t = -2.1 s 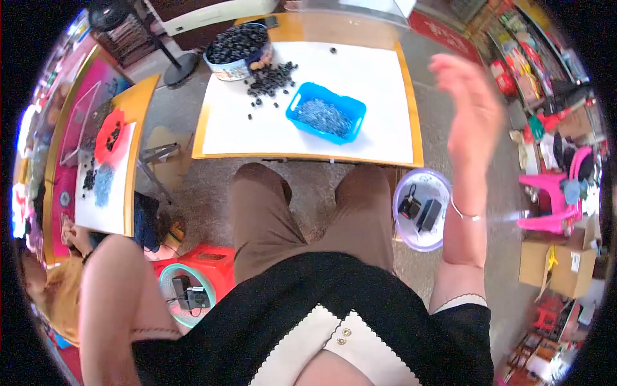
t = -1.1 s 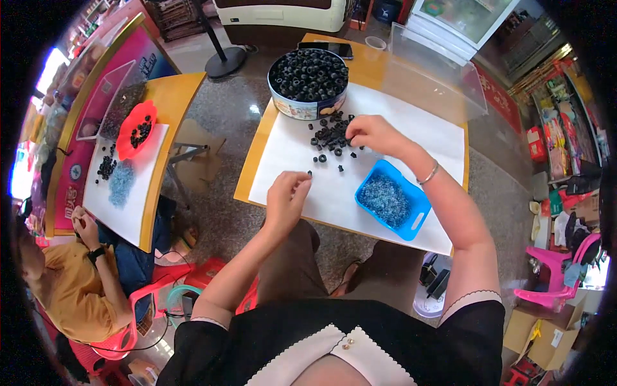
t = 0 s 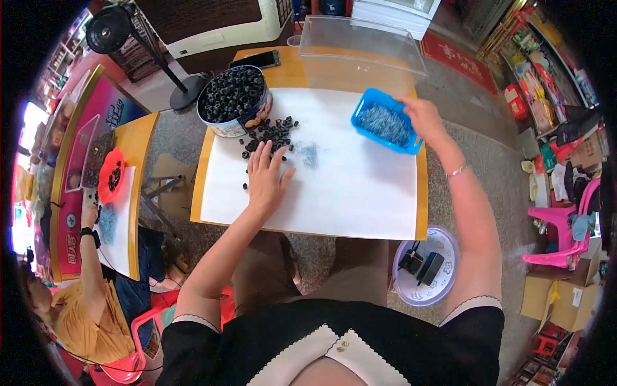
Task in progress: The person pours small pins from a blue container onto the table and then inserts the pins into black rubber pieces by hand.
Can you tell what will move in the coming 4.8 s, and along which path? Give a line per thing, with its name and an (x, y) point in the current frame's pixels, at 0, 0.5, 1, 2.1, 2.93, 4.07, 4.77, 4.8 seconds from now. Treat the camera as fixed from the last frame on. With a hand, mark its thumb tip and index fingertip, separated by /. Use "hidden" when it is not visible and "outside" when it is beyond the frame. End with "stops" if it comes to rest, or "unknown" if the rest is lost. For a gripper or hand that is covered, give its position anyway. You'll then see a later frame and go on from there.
blue plastic container of pins: (387, 122) (384, 109) stops
left hand: (291, 169)/(282, 149) (288, 170)/(279, 152) (286, 169)/(278, 153) (319, 158)/(323, 147) (231, 298)/(230, 303) (238, 268)/(237, 274) (191, 210)/(195, 209) (190, 205)/(194, 205)
right hand: (404, 110)/(397, 101) (395, 92)/(391, 84) (382, 107)/(376, 99) (349, 144)/(342, 141) (385, 291)/(383, 295) (393, 324)/(394, 325) (422, 210)/(424, 205) (428, 205)/(430, 200)

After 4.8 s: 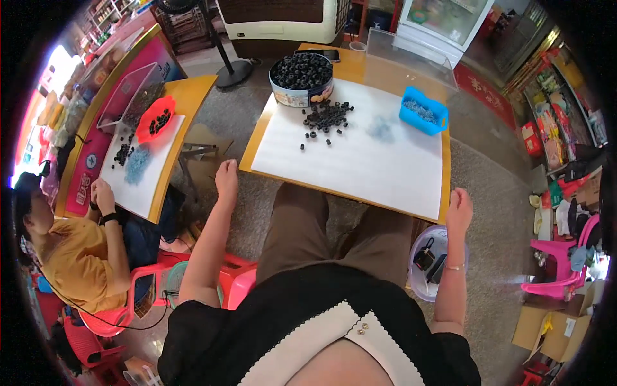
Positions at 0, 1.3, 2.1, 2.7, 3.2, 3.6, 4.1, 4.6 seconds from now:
black rubber piece: hidden hidden hidden hidden hidden hidden (345, 144) (351, 160)
left hand: (234, 162)/(236, 164) (247, 145)/(253, 149) (309, 150)/(306, 148) (329, 176)/(328, 174) (321, 144)/(320, 144) (328, 134)/(328, 130) (338, 143)/(344, 138) (346, 160)/(349, 151)
right hand: (450, 195)/(451, 194) (448, 194)/(446, 192) (405, 164)/(406, 160) (355, 140)/(356, 141) (355, 144)/(356, 142) (367, 150)/(367, 147) (376, 156)/(377, 153) (378, 161)/(379, 157)

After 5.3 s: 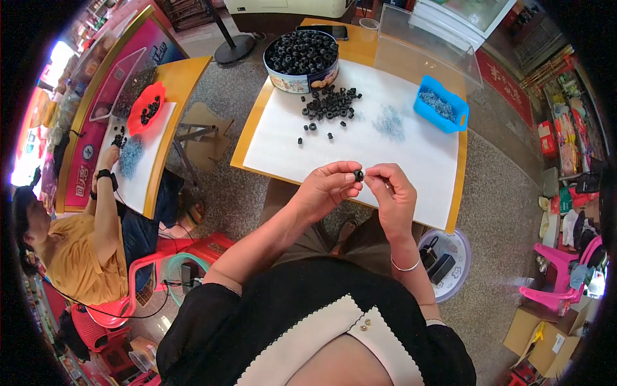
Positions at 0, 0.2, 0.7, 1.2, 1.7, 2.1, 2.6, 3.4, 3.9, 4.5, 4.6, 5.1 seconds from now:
black rubber piece: (358, 176) (353, 179) (340, 170) (334, 169) (352, 175) (359, 179) (359, 181) (360, 187) (361, 188) (363, 189) (363, 191) (364, 195)
small black rubber plug: hidden hidden hidden hidden (371, 169) (371, 178) (366, 184) (365, 190) (367, 193) (368, 193) (368, 194) (369, 200)
left hand: (350, 175)/(358, 166) (346, 178)/(353, 169) (333, 171)/(338, 162) (328, 170)/(334, 162) (344, 175)/(351, 165) (352, 180)/(359, 170) (355, 183)/(360, 173) (353, 188)/(360, 179) (355, 189)/(359, 183) (356, 191)/(361, 185) (356, 192)/(361, 185) (358, 195)/(362, 179)
right hand: (370, 178)/(370, 172) (362, 186)/(360, 175) (359, 144)/(358, 138) (349, 122)/(345, 116) (375, 170)/(373, 160) (373, 183)/(376, 174) (372, 186)/(372, 179) (371, 193)/(370, 187) (371, 196)/(371, 190) (373, 197)/(372, 192) (373, 197)/(372, 192) (371, 204)/(371, 197)

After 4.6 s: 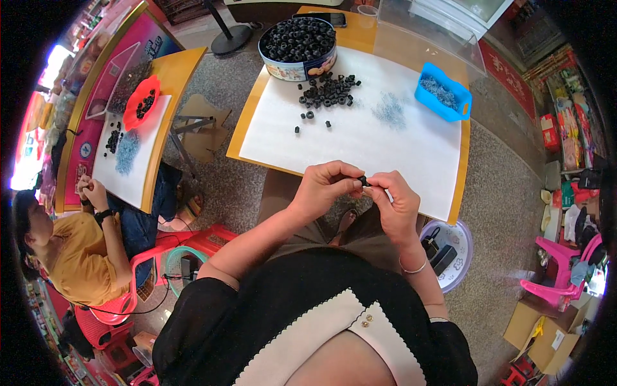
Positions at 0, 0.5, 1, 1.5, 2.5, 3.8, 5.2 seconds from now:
black rubber piece: (362, 180) (363, 185) (364, 191) (366, 197) (372, 196) (370, 163) (392, 45)
left hand: (355, 182)/(360, 175) (357, 185)/(361, 168) (357, 191)/(365, 163) (361, 196)/(365, 159) unknown
right hand: (372, 187)/(371, 181) (371, 195)/(371, 187) (367, 203)/(368, 183) (367, 208)/(362, 185) (368, 202)/(364, 184) (373, 166)/(370, 152) (366, 111)/(366, 108)

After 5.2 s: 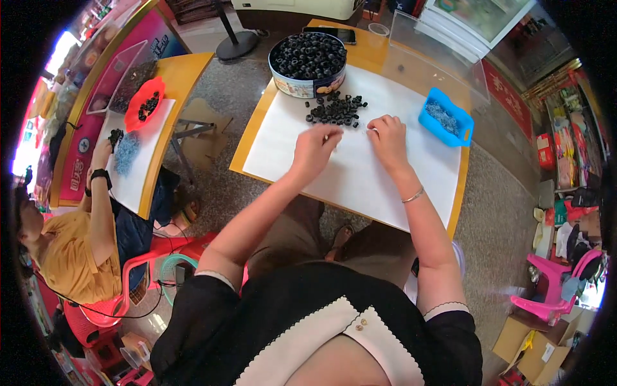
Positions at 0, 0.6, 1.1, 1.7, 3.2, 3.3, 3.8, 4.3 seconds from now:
black rubber piece: hidden hidden (352, 142) (351, 171) (348, 187) (348, 186) (354, 195) (339, 183)
left hand: (340, 140)/(341, 138) (345, 122)/(347, 117) (346, 139)/(353, 136) (343, 170)/(351, 163) (342, 187)/(349, 180) (341, 186)/(349, 180) (348, 193)/(355, 187) (333, 183)/(342, 178)
right hand: (370, 133)/(370, 129) (367, 136)/(366, 133) (379, 144)/(378, 138) (375, 178)/(371, 169) (370, 201)/(369, 196) (371, 200)/(370, 196) (364, 199)/(364, 195) (352, 168)/(355, 166)

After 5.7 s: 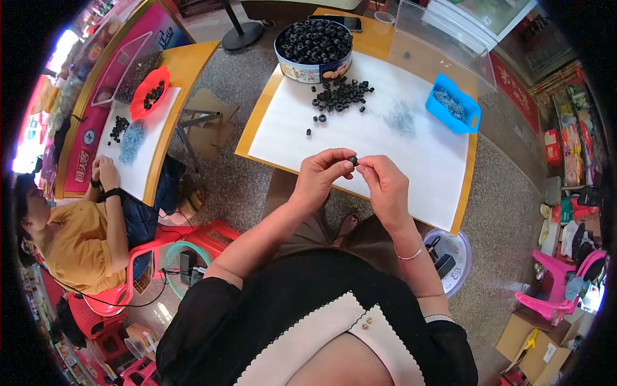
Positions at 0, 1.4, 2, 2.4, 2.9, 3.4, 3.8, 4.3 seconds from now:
black rubber piece: (353, 161) (365, 182) (364, 191) (372, 176) (374, 175) (372, 172) (373, 173) (372, 177)
small black rubber plug: (358, 164) hidden hidden (379, 179) (383, 178) (382, 177) (379, 177) (375, 180)
left hand: (349, 164)/(353, 155) (361, 182)/(363, 149) (360, 190)/(368, 161) (368, 176)/(374, 170) stops
right hand: (363, 167)/(363, 162) (369, 189)/(367, 170) (365, 198)/(361, 183) (382, 184)/(381, 176) (389, 179)/(385, 174) (387, 182)/(385, 175) (383, 181)/(382, 175) (379, 186)/(379, 179)

